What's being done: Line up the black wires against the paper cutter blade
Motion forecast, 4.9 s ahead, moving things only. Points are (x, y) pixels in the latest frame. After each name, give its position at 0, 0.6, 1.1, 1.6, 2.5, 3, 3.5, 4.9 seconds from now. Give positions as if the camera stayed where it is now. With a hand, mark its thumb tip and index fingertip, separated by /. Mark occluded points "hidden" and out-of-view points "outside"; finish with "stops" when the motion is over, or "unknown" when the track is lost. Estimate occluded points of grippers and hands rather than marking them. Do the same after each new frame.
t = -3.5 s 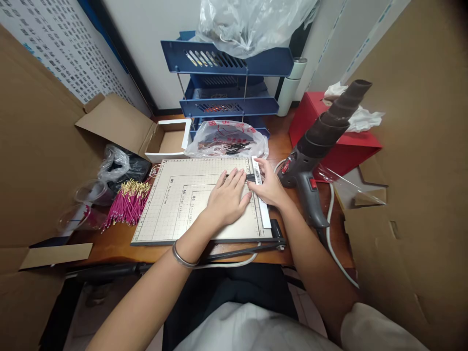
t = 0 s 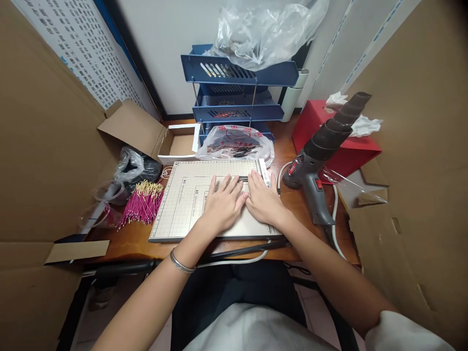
bunch of short black wires: (242, 179) (241, 179) (242, 179) (241, 179) (243, 179) (242, 178) (242, 180) (256, 179)
left hand: (246, 194)/(243, 181) (234, 183)/(238, 181) (234, 180)/(236, 183) (236, 179)/(234, 179) (239, 177)/(239, 179) (235, 176)/(235, 176) (235, 179)/(232, 172) (264, 194)/(253, 176)

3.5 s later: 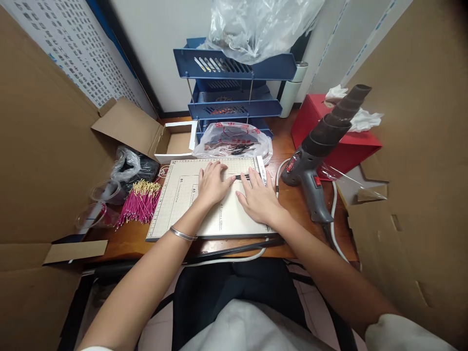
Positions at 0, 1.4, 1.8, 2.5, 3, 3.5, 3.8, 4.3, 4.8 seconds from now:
bunch of short black wires: (240, 177) (253, 176) (253, 177) (253, 176) (249, 174) (241, 175) stops
left hand: (232, 177)/(229, 170) (261, 192)/(251, 173) (262, 193)/(251, 174) (264, 195)/(254, 174) (258, 191)/(248, 171) (246, 168)/(247, 169) (245, 170)/(247, 172) (246, 169)/(246, 171) (243, 165)/(243, 167)
right hand: (237, 191)/(241, 173) (259, 170)/(254, 170) (256, 172)/(255, 174) (257, 149)/(253, 149) (255, 159)/(254, 151) (253, 167)/(253, 151) stops

